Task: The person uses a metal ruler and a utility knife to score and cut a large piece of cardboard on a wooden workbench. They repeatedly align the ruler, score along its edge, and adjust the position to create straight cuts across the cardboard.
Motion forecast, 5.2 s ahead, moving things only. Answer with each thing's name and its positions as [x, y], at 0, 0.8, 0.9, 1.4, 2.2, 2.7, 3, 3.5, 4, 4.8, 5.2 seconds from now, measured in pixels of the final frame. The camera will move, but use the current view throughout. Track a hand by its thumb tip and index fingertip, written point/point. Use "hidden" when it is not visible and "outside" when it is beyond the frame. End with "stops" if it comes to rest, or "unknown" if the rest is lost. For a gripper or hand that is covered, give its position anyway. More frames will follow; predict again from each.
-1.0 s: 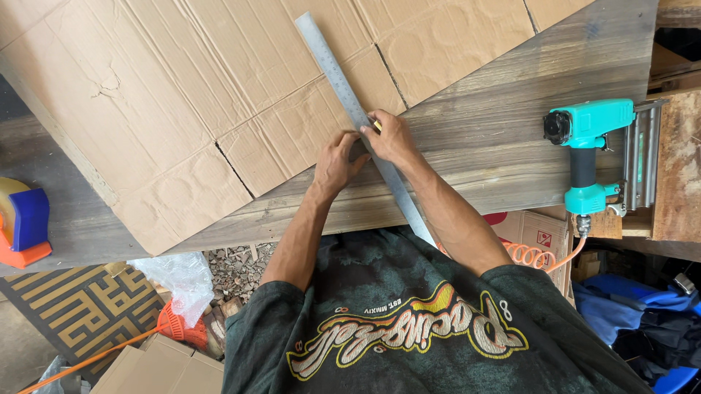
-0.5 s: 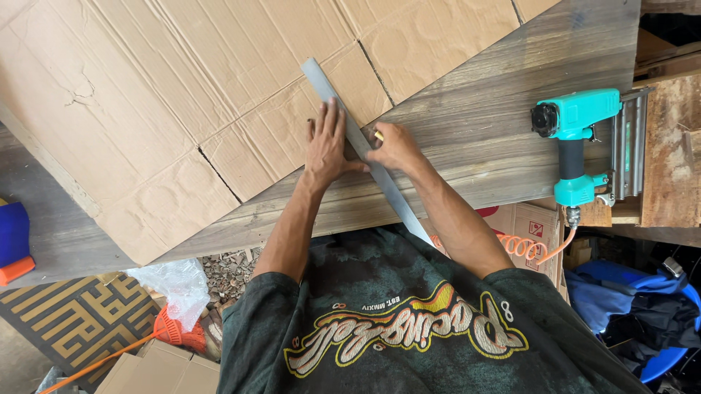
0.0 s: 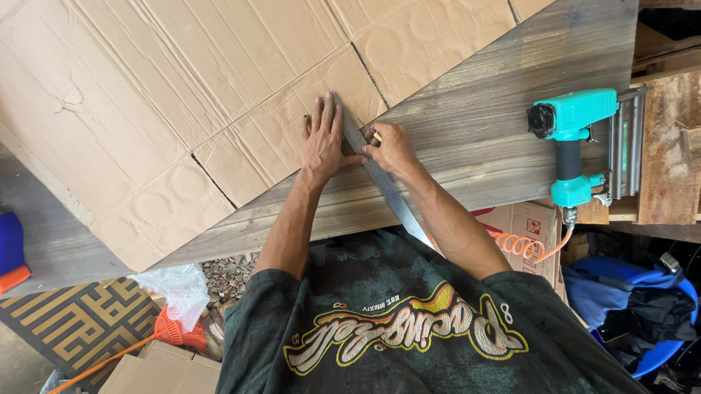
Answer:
yellow utility knife: [377, 136] [383, 134] [383, 134] [383, 133] [382, 131] [381, 131] [381, 131] [382, 128] [382, 129] [382, 127] [375, 110]
right hand: [365, 149]/[367, 139] [371, 147]/[370, 137] [372, 147]/[371, 137] [373, 147]/[373, 138] [372, 149]/[371, 136] [372, 148]/[373, 137] [373, 148]/[373, 136] [374, 145]/[375, 133] [373, 146]/[375, 132] [372, 147]/[376, 131] [378, 121]/[374, 113]

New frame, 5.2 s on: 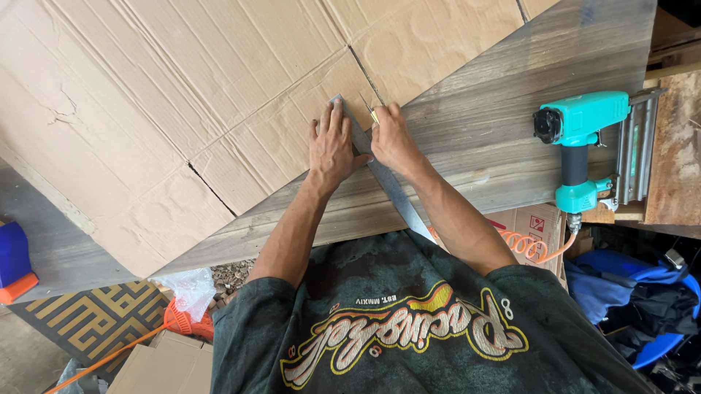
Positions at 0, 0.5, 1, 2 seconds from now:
yellow utility knife: [373, 115] [359, 118] stops
left hand: [369, 163]/[346, 117] [365, 162]/[345, 122] [360, 154]/[348, 124] [355, 136]/[351, 121]
right hand: [377, 127]/[373, 118] [355, 122]/[362, 121] stops

